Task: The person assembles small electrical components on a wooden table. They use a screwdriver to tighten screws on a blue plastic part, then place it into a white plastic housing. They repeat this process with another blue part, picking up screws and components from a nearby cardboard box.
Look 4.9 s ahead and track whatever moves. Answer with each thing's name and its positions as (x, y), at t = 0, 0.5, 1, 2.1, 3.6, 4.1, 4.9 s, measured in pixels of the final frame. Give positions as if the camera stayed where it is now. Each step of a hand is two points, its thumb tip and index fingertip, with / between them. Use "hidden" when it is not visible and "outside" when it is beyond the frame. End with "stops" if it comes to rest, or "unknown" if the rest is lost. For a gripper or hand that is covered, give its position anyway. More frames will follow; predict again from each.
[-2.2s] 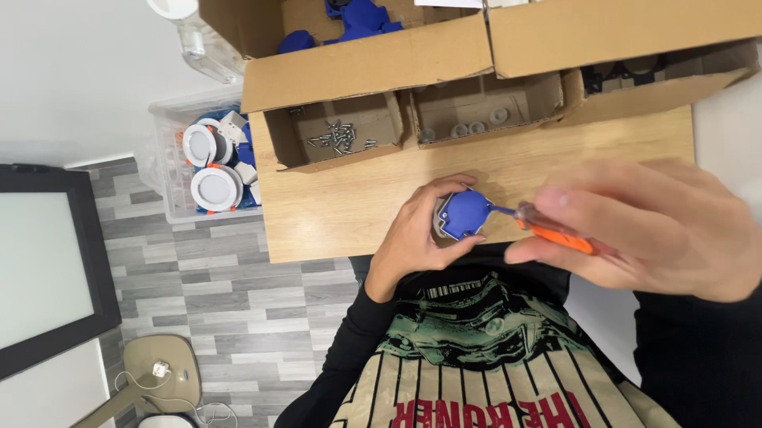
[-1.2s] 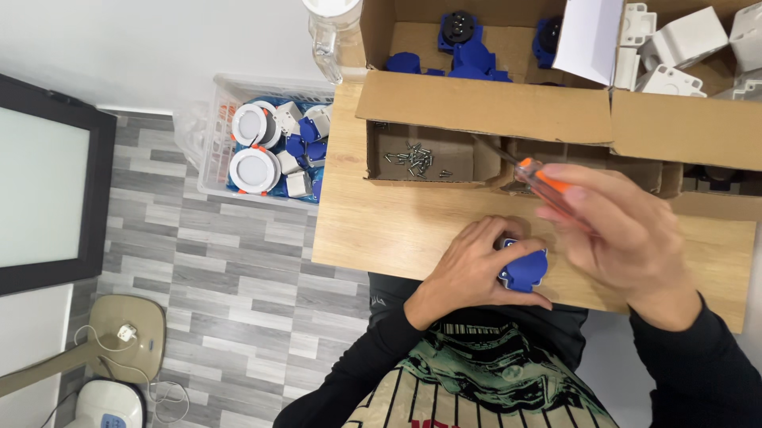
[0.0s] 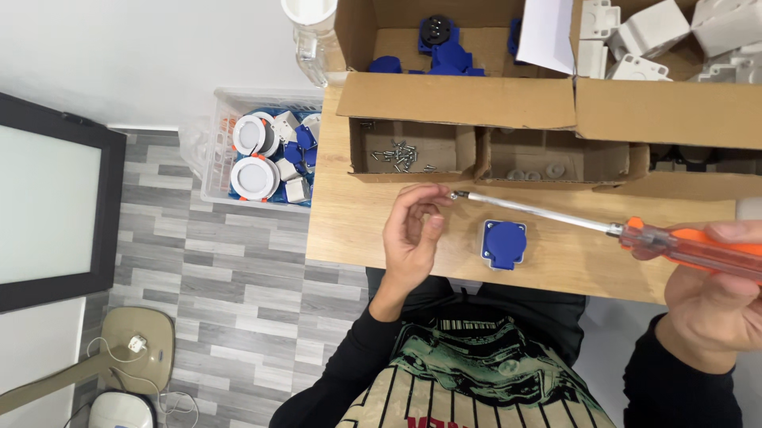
orange-handled screwdriver: (631, 234) (635, 258) (640, 267) (665, 274) (625, 277) (630, 269) (614, 285)
small metal screw: (452, 194) (462, 231) (471, 241) (541, 257) (545, 247) stops
left hand: (441, 217)/(439, 191) (475, 237)/(474, 224) (485, 248)/(479, 235) (516, 274)/(528, 224) (528, 275)/(527, 230) stops
right hand: (745, 285)/(717, 240) (747, 300)/(736, 265) (755, 309)/(740, 269) (738, 305)/(699, 253) (668, 297)/(611, 266) (598, 301)/(658, 237) (646, 295)/(610, 286)

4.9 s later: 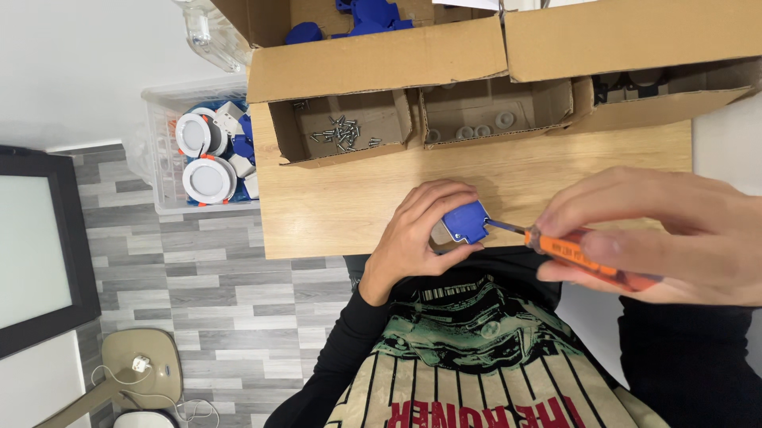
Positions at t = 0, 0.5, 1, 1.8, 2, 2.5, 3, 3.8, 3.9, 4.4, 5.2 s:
orange-handled screwdriver: (560, 247) (553, 237) (544, 243) (553, 252) (557, 250) (555, 239) (553, 251) (545, 276) (543, 264) (556, 238) (544, 220)
right hand: (591, 253)/(557, 248) (505, 290)/(573, 223) (576, 242)/(538, 244) (614, 264)/(548, 263) (536, 282)/(556, 238) (513, 287)/(530, 238) (533, 268)/(529, 241) (601, 292)/(509, 265) (556, 293)/(505, 268) (504, 294)/(541, 241) (492, 225)/(534, 179)

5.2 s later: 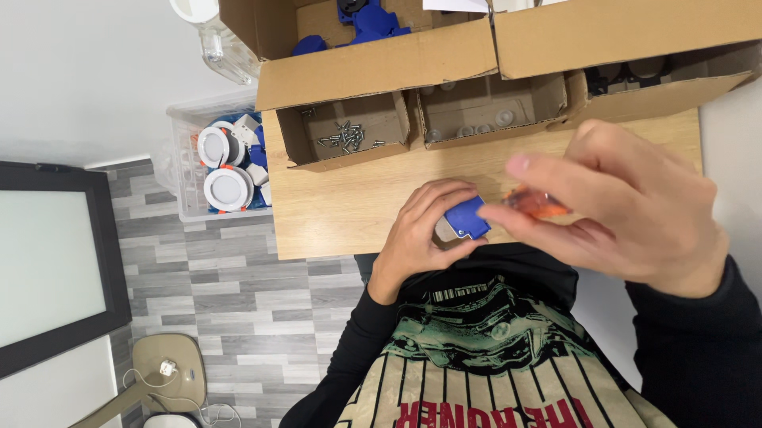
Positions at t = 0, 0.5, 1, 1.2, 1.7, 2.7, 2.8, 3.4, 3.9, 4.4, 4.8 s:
orange-handled screwdriver: (530, 204) (591, 203) (609, 162) (585, 164) (545, 161) stops
blue-lidded socket with white housing: (464, 220) (465, 224) (460, 220) (458, 219) (461, 208) (475, 199) (478, 200) (476, 201) (478, 205) (481, 200) (481, 198)
left hand: (487, 242)/(475, 193) (486, 246)/(473, 197) (472, 246)/(459, 190) (462, 248)/(434, 192) (477, 229)/(458, 176) (482, 223)/(473, 173) (482, 221)/(479, 183) (479, 226)/(472, 181) (481, 233)/(468, 171) (478, 228)/(466, 173) (475, 219)/(480, 188)
right hand: (483, 213)/(518, 164) (586, 201)/(695, 155) (654, 159)/(714, 154) (616, 176)/(657, 160) (570, 178)/(584, 163) (482, 239)/(494, 157) (484, 230)/(488, 158) (498, 227)/(492, 158) (487, 226)/(493, 176) (497, 220)/(504, 171) (512, 212)/(502, 158)

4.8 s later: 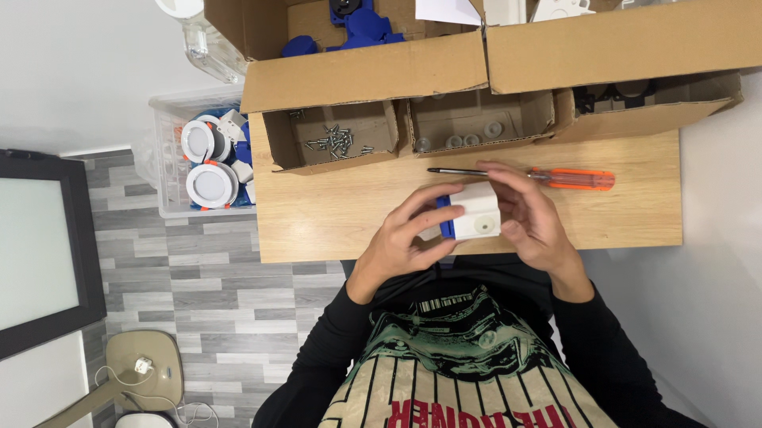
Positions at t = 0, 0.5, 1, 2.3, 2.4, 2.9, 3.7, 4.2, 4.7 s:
blue-lidded socket with white housing: (469, 213) (462, 215) (465, 218) (450, 224) (441, 227) (139, 190) (278, 167) hidden hidden
blue socket with black round core: (349, 8) (349, 8) (349, 8) (349, 8) (349, 8) (349, 8) (349, 8) (349, 8) outside
left hand: (462, 234)/(468, 204) (466, 241)/(458, 195) (469, 251)/(457, 194) (452, 260)/(439, 220) (435, 257)/(431, 231) (173, 192)/(116, 182) (295, 169)/(274, 151) (152, 75)/(139, 60) outside
right hand: (499, 229)/(490, 173) (473, 244)/(483, 183) (476, 245)/(482, 195) (474, 249)/(482, 204) (468, 249)/(475, 203) (446, 249)/(434, 233) (435, 248)/(425, 236) (441, 254)/(431, 240) (444, 249)/(435, 238)

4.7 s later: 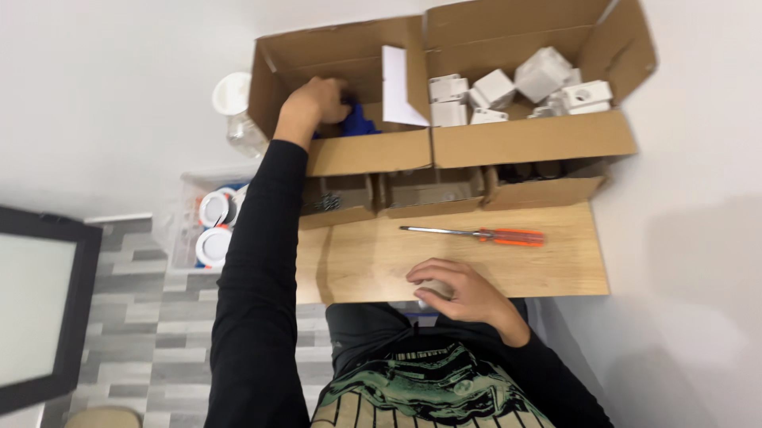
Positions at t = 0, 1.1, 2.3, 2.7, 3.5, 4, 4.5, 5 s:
blue socket with black round core: (346, 101) (317, 97) (425, 268) (426, 267) (421, 263) (416, 253) (418, 256) (422, 257)
thin black gasket: hidden hidden hidden hidden (497, 226) (428, 269) (422, 267) (424, 262)
left hand: (349, 110)/(350, 93) (325, 114)/(321, 76) (440, 290)/(419, 249) (440, 290)/(418, 250) (433, 283)/(411, 242) (418, 272)/(422, 269) (409, 265)/(416, 266) (414, 270)/(419, 270)
right hand: (415, 292)/(408, 282) (483, 240)/(476, 241) (510, 178)/(535, 161) (519, 178)/(538, 154) (510, 225)/(517, 219) (439, 273)/(431, 273) (438, 269)/(435, 269) (439, 270)/(436, 268)

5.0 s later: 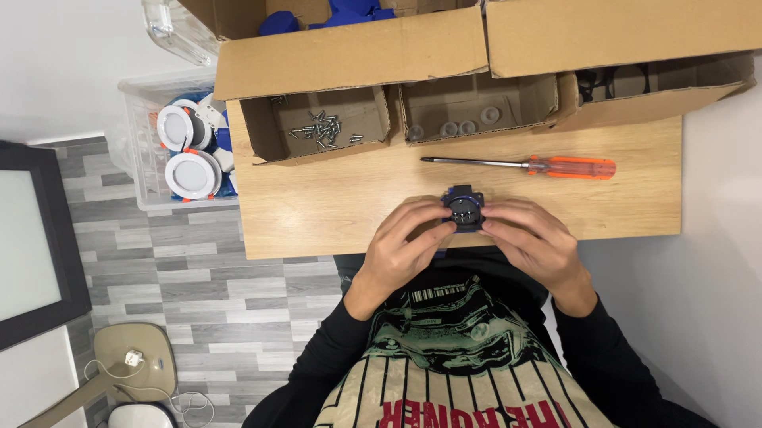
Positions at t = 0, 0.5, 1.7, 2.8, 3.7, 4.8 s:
blue socket with black round core: (463, 208) (461, 209) (461, 210) (456, 215) (456, 218) (441, 223)
thin black gasket: (464, 213) (463, 213) (462, 215) (456, 220) (456, 223) (443, 227)
left hand: (451, 223)/(458, 224) (450, 225)/(457, 225) (453, 229)/(454, 227) (465, 229)/(448, 200) (463, 231)/(443, 207) (457, 239)/(421, 204)
right hand: (483, 222)/(481, 222) (478, 222)/(476, 222) (479, 223)/(477, 223) (473, 201)/(470, 199) (470, 204)/(466, 204) outside

